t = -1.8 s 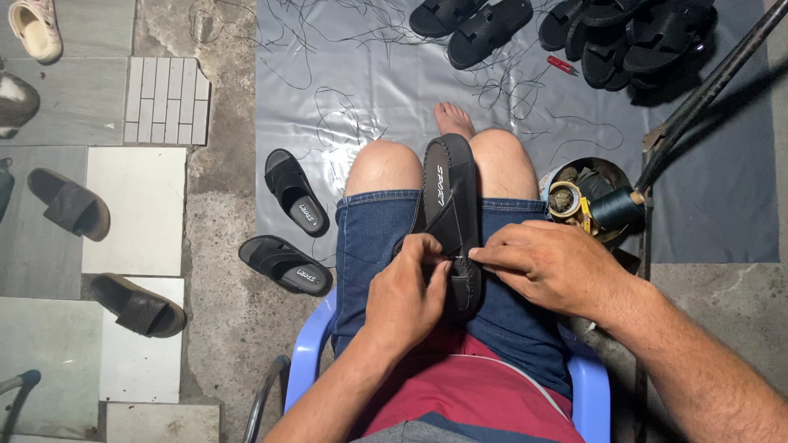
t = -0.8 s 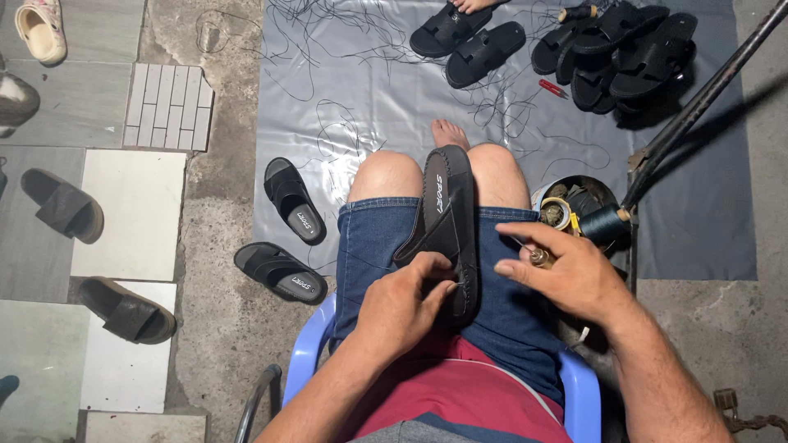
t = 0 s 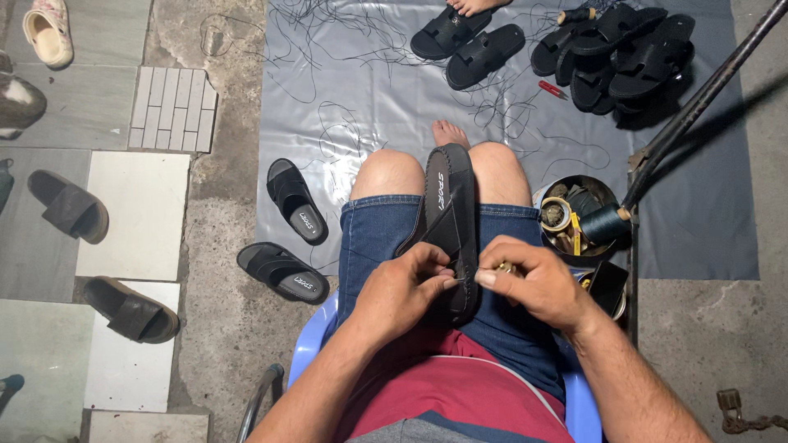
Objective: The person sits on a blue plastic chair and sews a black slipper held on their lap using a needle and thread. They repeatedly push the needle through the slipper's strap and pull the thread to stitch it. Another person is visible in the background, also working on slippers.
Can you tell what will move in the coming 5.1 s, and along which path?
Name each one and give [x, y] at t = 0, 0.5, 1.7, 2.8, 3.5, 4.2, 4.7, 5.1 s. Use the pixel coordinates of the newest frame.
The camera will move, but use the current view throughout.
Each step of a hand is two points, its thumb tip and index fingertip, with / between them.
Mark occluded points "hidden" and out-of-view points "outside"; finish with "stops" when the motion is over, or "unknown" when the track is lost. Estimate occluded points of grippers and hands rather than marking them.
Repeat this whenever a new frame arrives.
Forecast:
wooden-handled sewing awl: [506, 268] hidden [515, 260] [479, 259] hidden hidden hidden hidden
dark sewing thread: [465, 279] [443, 273] [471, 261] hidden hidden hidden hidden hidden
left hand: [452, 283]/[447, 263] [440, 279]/[431, 266] [455, 279]/[444, 255] [416, 273]/[416, 259] [463, 270]/[459, 264] [466, 270]/[463, 263] [433, 298]/[432, 294] [440, 280]/[453, 259]
right hand: [482, 275]/[481, 274] [454, 271]/[444, 265] [487, 255]/[480, 253] [506, 266]/[480, 258] [504, 263]/[478, 256] [492, 266]/[480, 256] stops

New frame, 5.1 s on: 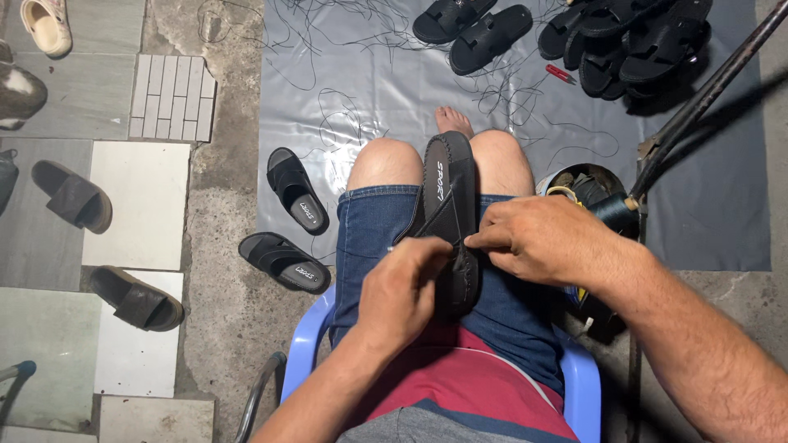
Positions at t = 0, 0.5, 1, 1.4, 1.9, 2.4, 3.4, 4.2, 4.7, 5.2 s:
black SPORT slipper: [447, 220] [446, 217] [446, 221] [446, 220] [443, 223] [447, 222] [456, 226] hidden hidden [432, 228]
wooden-handled sewing awl: hidden hidden [545, 245] [517, 250] [617, 170] [504, 239] [508, 253] [471, 257] [449, 260] [485, 252]
left hand: [435, 271]/[449, 250] [448, 264]/[444, 250] [435, 252]/[443, 236] [443, 271]/[443, 243] [409, 254]/[417, 259] [423, 311]/[436, 329] [461, 274]/[440, 212] unknown
right hand: [491, 258]/[481, 252] [486, 258]/[472, 251] [513, 262]/[505, 227] [482, 259]/[473, 258] [623, 120]/[609, 117] [479, 236]/[480, 228] [481, 255]/[484, 251] [452, 242]/[452, 240] [426, 253]/[432, 249] [455, 257]/[458, 256]

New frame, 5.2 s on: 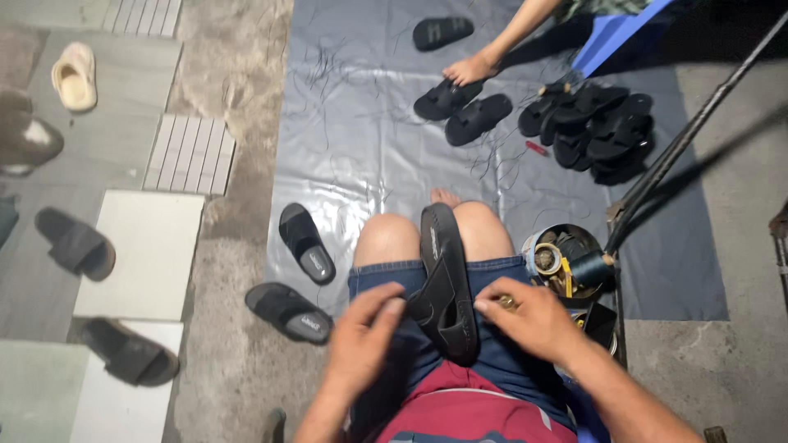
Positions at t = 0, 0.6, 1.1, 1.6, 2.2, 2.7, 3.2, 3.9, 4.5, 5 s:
black SPORT slipper: [445, 283] [445, 283] [452, 269] [451, 271] [459, 263] [460, 263] [462, 266] [460, 268] [456, 270] [451, 271]
wooden-handled sewing awl: [506, 302] [498, 288] [491, 276] [491, 285] [482, 277] [482, 278] hidden hidden hidden hidden
left hand: [399, 307]/[403, 293] [274, 306]/[278, 299] [463, 315]/[461, 287] [475, 307]/[462, 286] [480, 304]/[463, 284] [480, 303]/[463, 283] [482, 302]/[460, 273] [479, 302]/[458, 271] [473, 307]/[470, 299] [475, 305]/[470, 298]
right hand: [480, 307]/[481, 306] [542, 244]/[523, 231] [512, 288]/[489, 277] [515, 293]/[493, 284] [509, 281]/[486, 277] [509, 281]/[485, 277] [504, 290]/[487, 285] [492, 282]/[485, 280] [498, 285]/[488, 277] [501, 291]/[487, 279]

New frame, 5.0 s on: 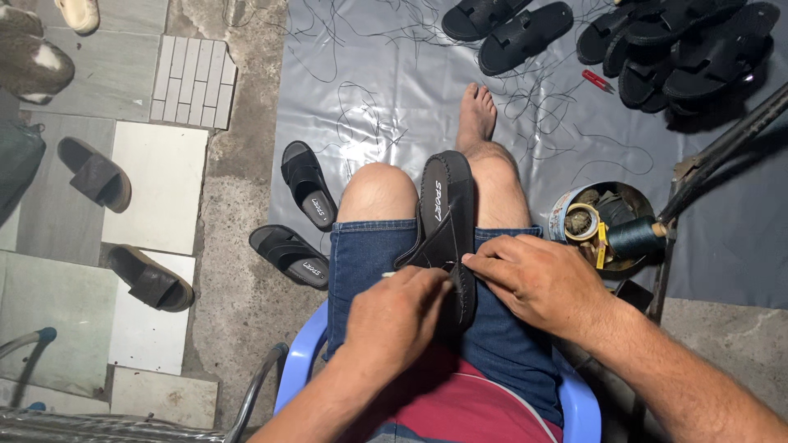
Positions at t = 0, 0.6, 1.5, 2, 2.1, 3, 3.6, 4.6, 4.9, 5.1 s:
wooden-handled sewing awl: hidden hidden hidden hidden hidden hidden [528, 264] [689, 161] [507, 262] [502, 257]
dark sewing thread: hidden hidden hidden hidden hidden hidden [464, 276] [431, 273] [431, 286] [451, 264]
left hand: [445, 292]/[444, 280] [451, 305]/[453, 310] [428, 280]/[435, 273] [431, 295]/[448, 285] [416, 289]/[436, 267] [433, 260]/[443, 250] [435, 301]/[430, 277] [407, 288]/[413, 290] [416, 305]/[420, 305] [428, 321]/[436, 319]
right hand: [482, 277]/[467, 261] [478, 271]/[463, 259] [473, 272]/[457, 259] [471, 273]/[457, 260] [471, 273]/[457, 261] [553, 272]/[517, 244] [485, 270]/[481, 263] [674, 103]/[699, 108] [489, 252]/[486, 227] [482, 252]/[478, 247]

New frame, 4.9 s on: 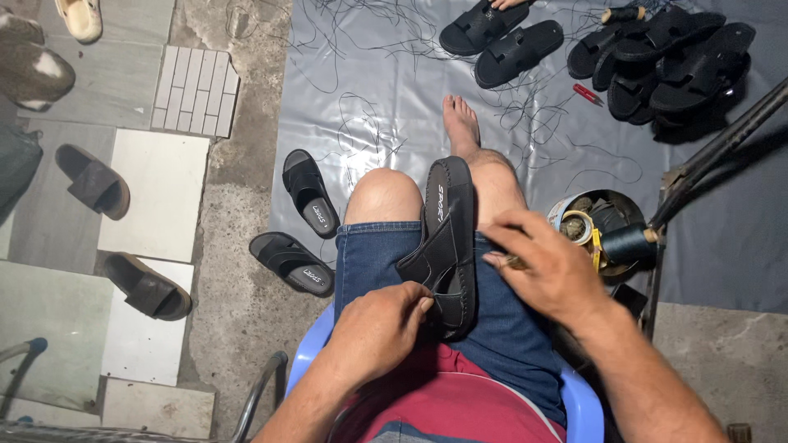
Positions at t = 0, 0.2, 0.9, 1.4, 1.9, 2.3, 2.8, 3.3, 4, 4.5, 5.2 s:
black SPORT slipper: [446, 246] [450, 246] [449, 241] [445, 252] [445, 252] [445, 252] [457, 254] [477, 236] [454, 242] stops
wooden-handled sewing awl: [512, 261] [509, 256] [517, 256] [555, 303] [404, 431] [542, 303] [509, 291] [532, 274] [480, 251] [470, 252] hidden
dark sewing thread: [440, 285] [460, 263] [463, 254] hidden hidden hidden hidden hidden hidden hidden hidden
left hand: [426, 304]/[428, 304] [440, 317]/[446, 316] [440, 277]/[445, 265] [311, 311]/[322, 337] [425, 326]/[438, 295] [158, 334]/[154, 331] [434, 280]/[417, 230] [421, 388]/[423, 367] [442, 261]/[438, 236] [425, 256]/[432, 262] [428, 254]/[434, 262]
right hand: [495, 252]/[492, 228] [489, 251]/[485, 247] [486, 246]/[481, 243] [524, 302]/[519, 300] [373, 421]/[366, 411] [504, 296]/[495, 282] [480, 289]/[485, 262] [499, 282]/[509, 251] [499, 264]/[479, 248] [497, 264]/[473, 250] [497, 270]/[474, 253]

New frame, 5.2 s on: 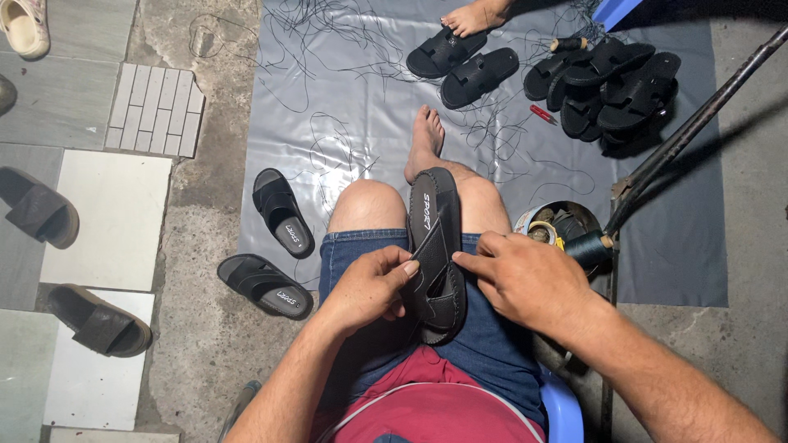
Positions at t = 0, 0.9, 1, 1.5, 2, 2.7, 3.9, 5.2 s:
black SPORT slipper: [436, 253] [436, 247] [436, 248] [430, 249] [431, 250] [445, 259] [443, 258] [459, 256]
left hand: [414, 268]/[419, 275] [453, 326]/[459, 283] [447, 324]/[457, 286] [433, 314]/[437, 294] [431, 306]/[435, 286] [427, 358]/[428, 339] [427, 299]/[423, 270] [277, 229]/[285, 214]
right hand: [481, 280]/[458, 265] [494, 276]/[476, 271] [495, 277]/[475, 272] [479, 277]/[458, 272] [470, 280]/[457, 268] [483, 315]/[474, 299] [460, 317]/[451, 291] [515, 298]/[507, 277]

